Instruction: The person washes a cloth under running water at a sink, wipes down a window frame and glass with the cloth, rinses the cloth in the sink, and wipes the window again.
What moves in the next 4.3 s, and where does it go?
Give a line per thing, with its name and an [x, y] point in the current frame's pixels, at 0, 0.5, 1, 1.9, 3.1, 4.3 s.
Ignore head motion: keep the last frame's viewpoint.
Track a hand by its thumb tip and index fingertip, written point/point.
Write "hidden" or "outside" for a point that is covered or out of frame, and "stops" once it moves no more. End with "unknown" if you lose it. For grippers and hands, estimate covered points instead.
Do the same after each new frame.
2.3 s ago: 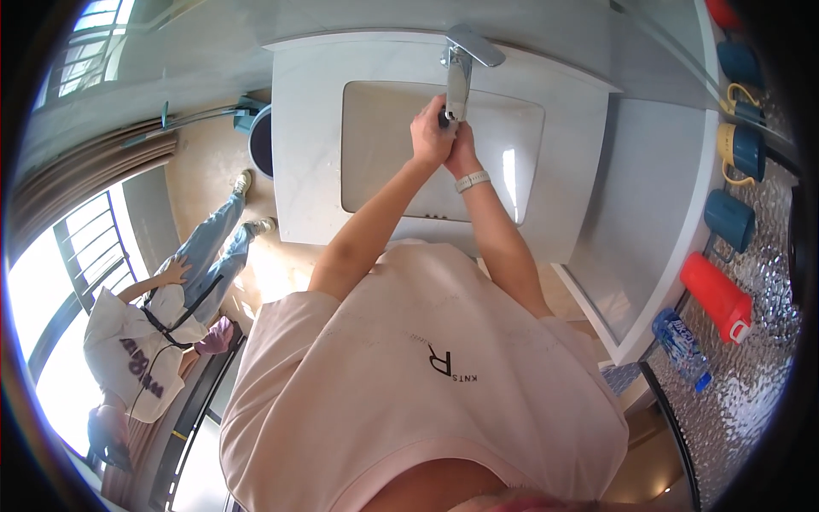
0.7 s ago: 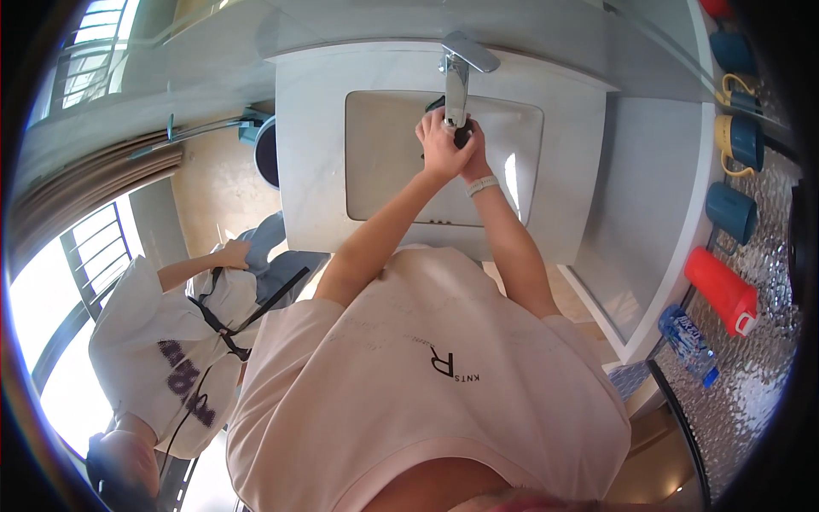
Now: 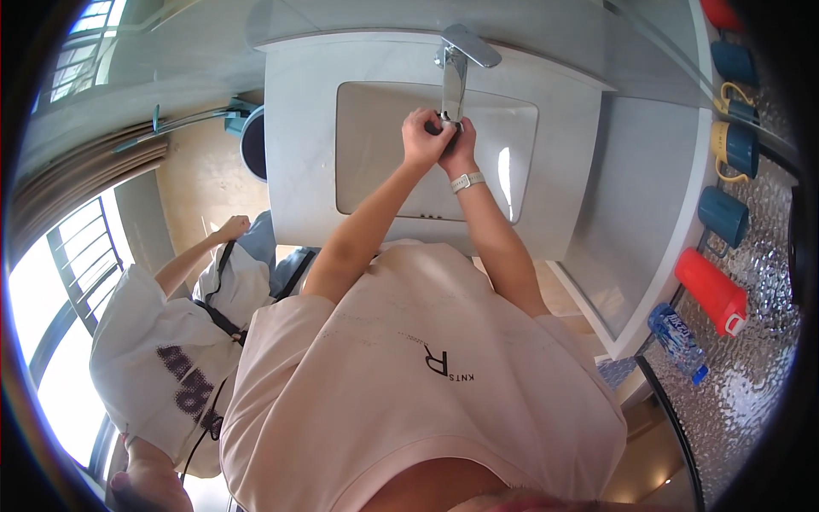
dark gray and green cloth: [444, 131] [447, 145] [450, 157] [442, 118] [477, 262] [311, 398]
left hand: [444, 130]/[438, 129] [437, 119]/[432, 128] [452, 133]/[444, 141] [451, 120]/[442, 108] [434, 234]/[449, 236] [313, 403]/[314, 400]
right hand: [462, 116]/[443, 112] [429, 126]/[419, 131] [457, 142]/[442, 149] [457, 105]/[434, 105] [490, 251]/[467, 254] [300, 394]/[305, 399]

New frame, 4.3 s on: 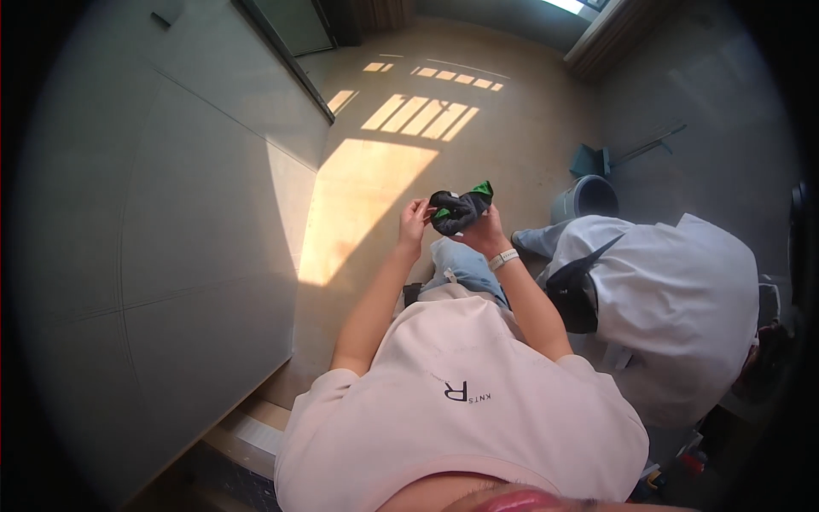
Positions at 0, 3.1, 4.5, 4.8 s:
dark gray and green cloth: [459, 210] outside outside outside
left hand: [425, 202]/[431, 204] outside outside outside
right hand: [484, 197]/[460, 198] outside outside outside

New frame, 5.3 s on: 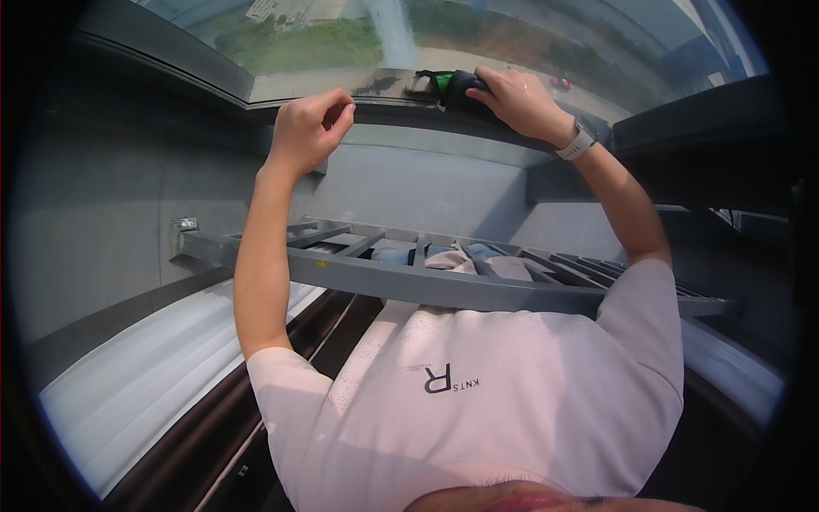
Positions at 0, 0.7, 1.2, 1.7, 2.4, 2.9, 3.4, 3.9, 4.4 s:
dark gray and green cloth: [461, 90] [435, 92] [462, 95] [424, 86] [413, 102] [427, 95] [441, 93] [449, 86] [401, 91]
left hand: [353, 108]/[349, 111] [370, 111]/[366, 109] [338, 104]/[334, 104] [365, 111]/[361, 110] [346, 125]/[341, 124] [361, 118]/[357, 117] [381, 135]/[378, 134] [376, 139]/[373, 138] [373, 140]/[370, 140]
right hand: [471, 92]/[488, 87] [441, 93]/[467, 84] [471, 98]/[487, 94] [429, 83]/[446, 71] [424, 98]/[430, 87] [446, 91]/[427, 78] [463, 95]/[437, 83] [475, 91]/[465, 73] [408, 92]/[414, 75]

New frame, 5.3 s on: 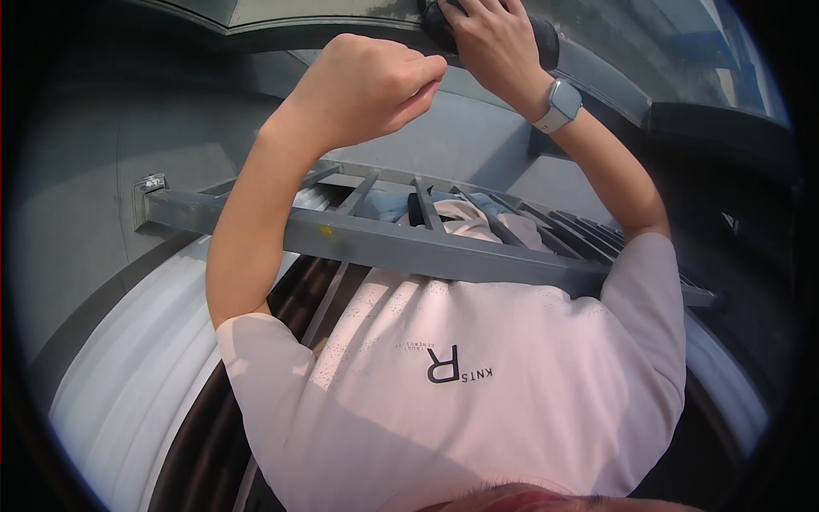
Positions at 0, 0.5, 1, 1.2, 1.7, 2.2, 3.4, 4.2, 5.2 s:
dark gray and green cloth: [486, 28] [480, 35] [505, 54] [596, 90] [511, 36] [507, 34] [590, 76] [600, 96] [605, 114]
left hand: [425, 84]/[421, 83] [407, 75]/[403, 73] [407, 65]/[405, 64] [407, 64]/[406, 63] [421, 69]/[420, 67] [412, 66]/[411, 65] [445, 57]/[440, 57] [441, 82]/[438, 81] [442, 115]/[441, 112]
right hand: [462, 32]/[453, 5] [453, 48]/[446, 10] [532, 90]/[513, 72] [624, 96]/[621, 78] [491, 55]/[496, 26] [502, 54]/[491, 22] [580, 93]/[583, 67] [594, 110]/[592, 89] [618, 122]/[636, 103]

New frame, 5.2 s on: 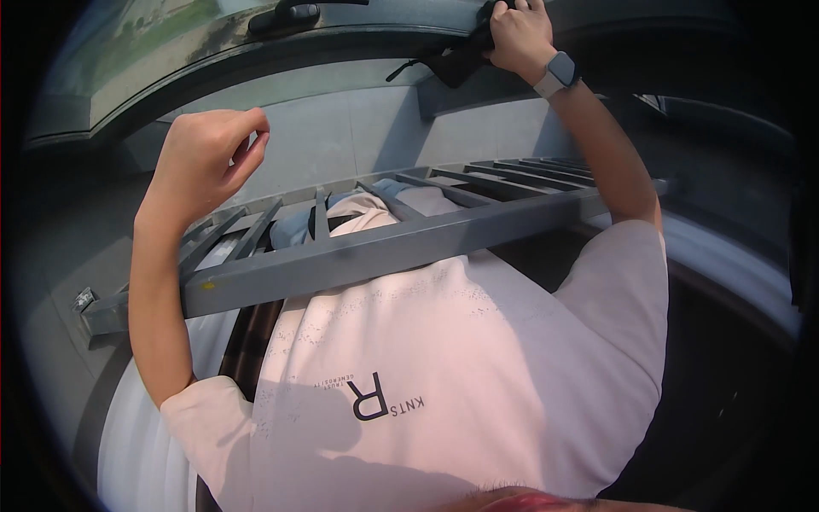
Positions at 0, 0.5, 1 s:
dark gray and green cloth: [473, 49] [473, 44] [432, 49]
left hand: [259, 140]/[253, 137] [248, 161]/[242, 159] [250, 165]/[237, 168]
right hand: [491, 52]/[505, 24] [478, 72]/[492, 44] [456, 56]/[434, 33]

